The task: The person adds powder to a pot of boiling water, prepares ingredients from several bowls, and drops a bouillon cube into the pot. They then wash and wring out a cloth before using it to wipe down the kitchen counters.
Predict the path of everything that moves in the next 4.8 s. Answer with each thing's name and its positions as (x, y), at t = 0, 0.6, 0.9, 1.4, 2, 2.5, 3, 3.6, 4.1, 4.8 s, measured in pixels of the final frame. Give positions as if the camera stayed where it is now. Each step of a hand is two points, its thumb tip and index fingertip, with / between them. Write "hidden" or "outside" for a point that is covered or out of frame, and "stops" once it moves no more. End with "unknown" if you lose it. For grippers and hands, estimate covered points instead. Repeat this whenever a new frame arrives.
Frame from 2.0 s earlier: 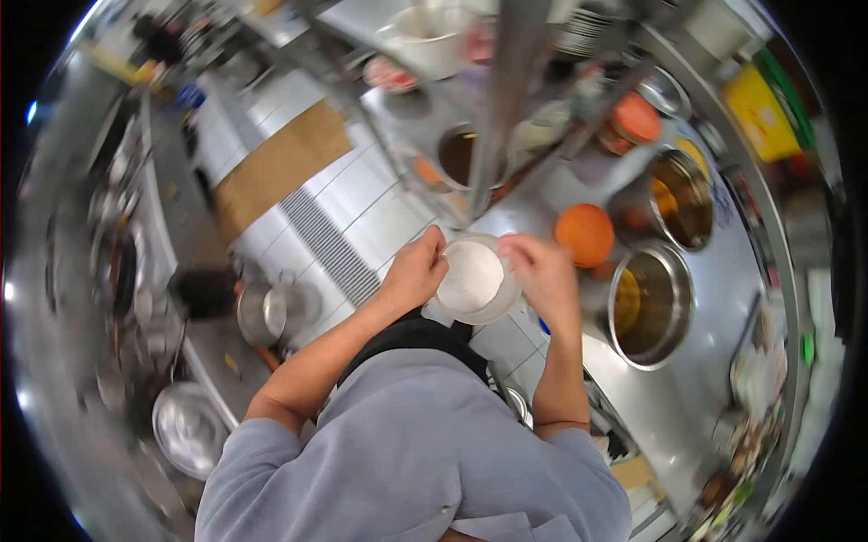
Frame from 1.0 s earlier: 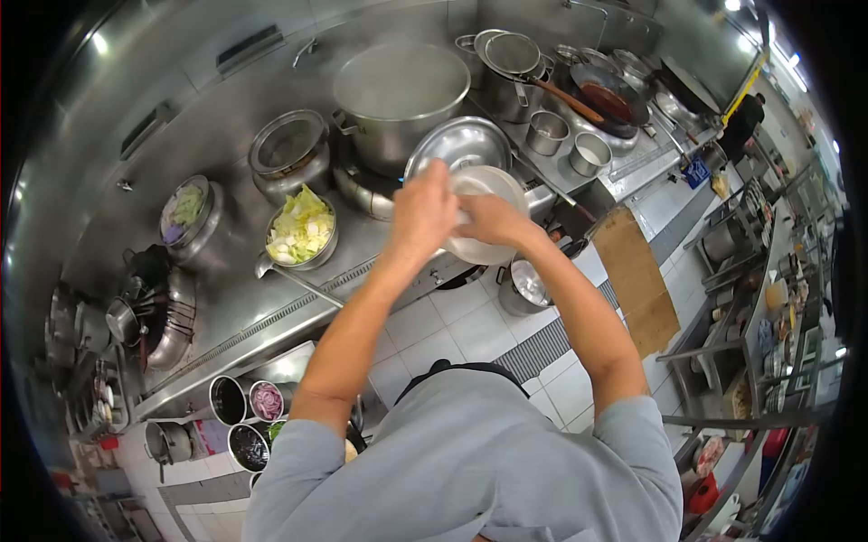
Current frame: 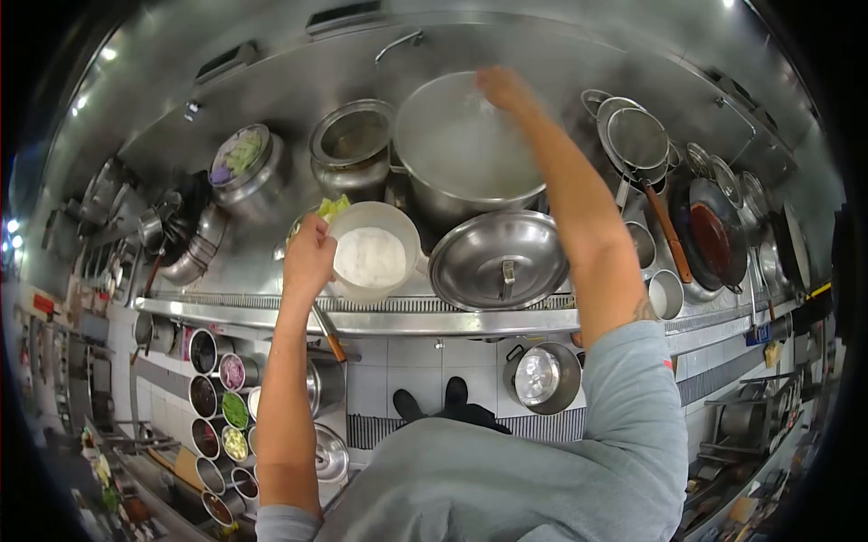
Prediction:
translucent plastic tub of white powder: (372, 251) (374, 288) (360, 309) (234, 515) outside stops
left hand: (329, 239)/(328, 231) (349, 273)/(336, 263) (326, 317)/(315, 308) outside outside outside (289, 495)/(290, 482) (325, 501)/(326, 495) (340, 482)/(341, 477) (328, 344)/(323, 341)
right hand: (485, 92)/(479, 92) (375, 278)/(369, 277) (385, 227)/(384, 216) (481, 74)/(470, 49) (275, 481)/(269, 479) (272, 480)/(260, 476) (281, 483)/(272, 477) (258, 474)/(258, 472) (431, 134)/(432, 123) (387, 108)/(370, 91)

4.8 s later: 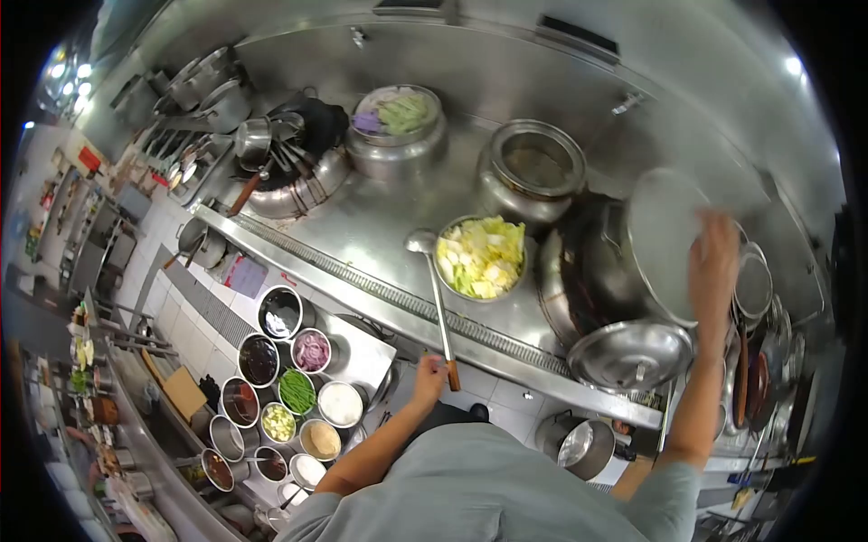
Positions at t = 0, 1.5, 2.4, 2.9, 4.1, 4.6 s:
left hand: (446, 369)/(440, 362) outside outside (581, 537)/(579, 533) unknown
right hand: (707, 243)/(704, 218) (279, 456)/(260, 437) outside outside outside outside

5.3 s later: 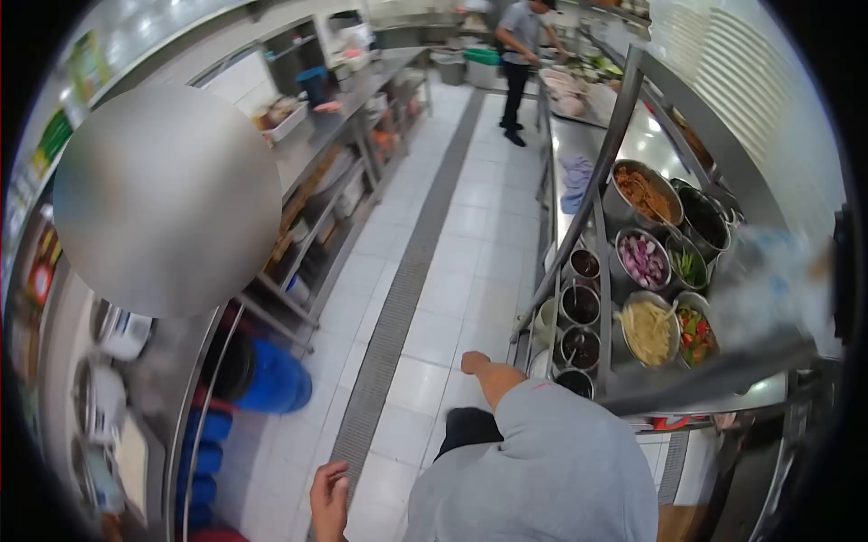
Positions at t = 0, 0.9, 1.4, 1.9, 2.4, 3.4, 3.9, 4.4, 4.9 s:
left hand: (344, 482)/(345, 470) (335, 256)/(337, 258) (375, 148)/(376, 150) (402, 135)/(403, 139) (430, 78)/(431, 79) (474, 48)/(475, 49) (481, 51)/(480, 53) (529, 50)/(530, 51) (561, 50)/(560, 51)
right hand: (465, 367)/(465, 366) (479, 246)/(479, 249) (478, 224)/(478, 225) (485, 114)/(487, 115) (482, 124)/(482, 125) (473, 79)/(472, 82) (501, 68)/(500, 71) (548, 35)/(548, 35) (587, 51)/(591, 51)

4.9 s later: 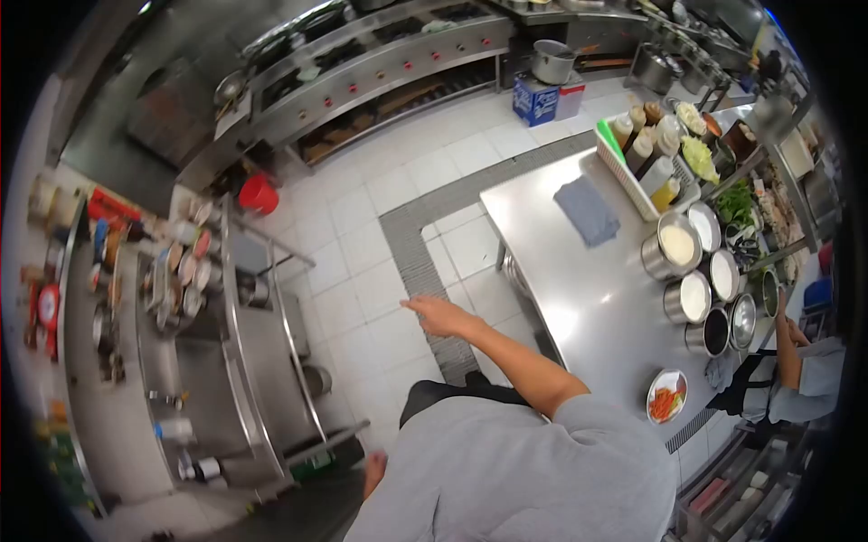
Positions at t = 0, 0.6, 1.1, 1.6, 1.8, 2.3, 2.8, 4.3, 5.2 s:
green container lid: hidden (796, 134) (796, 134) (796, 134) (796, 134) (796, 134) (801, 138) (811, 163) (813, 168)
left hand: (384, 446)/(386, 446) (314, 183)/(314, 186) (407, 79)/(411, 79) (539, 24)/(545, 23) (618, 3)/(625, 3) (729, 47)/(733, 47) (781, 108)/(788, 106) (802, 115)/(806, 127) unknown
right hand: (429, 322)/(406, 302) (524, 127)/(528, 112) (541, 54)/(544, 48) (608, 43)/(612, 40) (630, 45)/(636, 43) (687, 76)/(693, 75) (733, 74)/(739, 75) (787, 118)/(796, 130) (785, 122)/(793, 132)

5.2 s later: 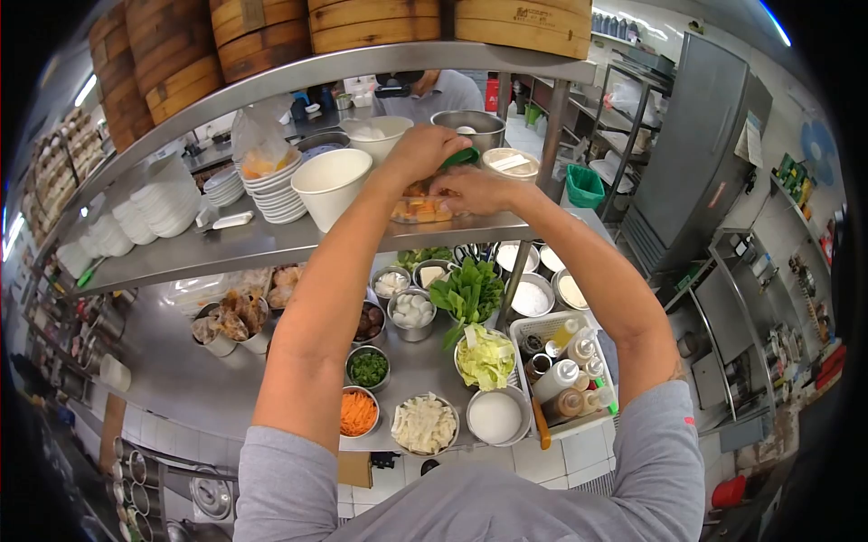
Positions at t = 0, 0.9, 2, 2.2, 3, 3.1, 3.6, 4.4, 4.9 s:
green container lid: (456, 159) (455, 157) (469, 184) (449, 189) (449, 189) (449, 189) hidden hidden hidden
yellow-wrapped bouillon cube: hidden (443, 194) (694, 439) (710, 423) (749, 374) (754, 357) (732, 277) (632, 163) (562, 128)
yellow-wrapped bouillon cube: hidden hidden hidden hidden (752, 381) (756, 370) (732, 283) (641, 173) (570, 127)
left hand: (468, 144)/(460, 146) (471, 148)/(463, 146) (563, 219)/(564, 203) (673, 357)/(679, 348) (752, 371)/(751, 368) (757, 360)/(755, 359) (733, 278)/(732, 275) (634, 165)/(631, 163) (562, 125)/(558, 128)
right hand: (444, 210)/(436, 197) (439, 203)/(450, 186) (694, 429)/(692, 431) (646, 500)/(640, 502) (748, 375)/(749, 368) (752, 364)/(752, 358) (730, 282)/(725, 283) (635, 165)/(632, 170) (565, 125)/(563, 128)

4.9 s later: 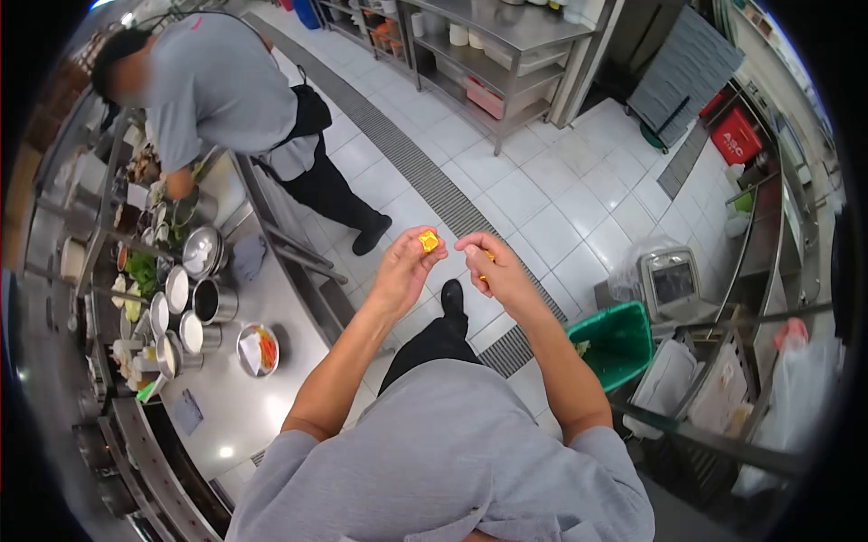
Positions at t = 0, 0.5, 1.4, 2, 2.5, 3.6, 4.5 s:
yellow-wrapped bouillon cube: (429, 241) (470, 69) (380, 3) outside (276, 5) (244, 2) (203, 22)
yellow-wrapped bouillon cube: (487, 267) (431, 91) (393, 0) outside outside hidden (205, 19)
left hand: (414, 240)/(432, 231) (469, 77)/(469, 73) (377, 3)/(374, 3) (306, 4)/(307, 5) (274, 7)/(276, 8) (242, 3)/(243, 3) (203, 21)/(202, 22)
right hand: (469, 246)/(459, 248) (481, 64)/(478, 74) (385, 2)/(386, 4) outside (277, 1)/(278, 3) (245, 2)/(245, 3) (202, 19)/(201, 21)

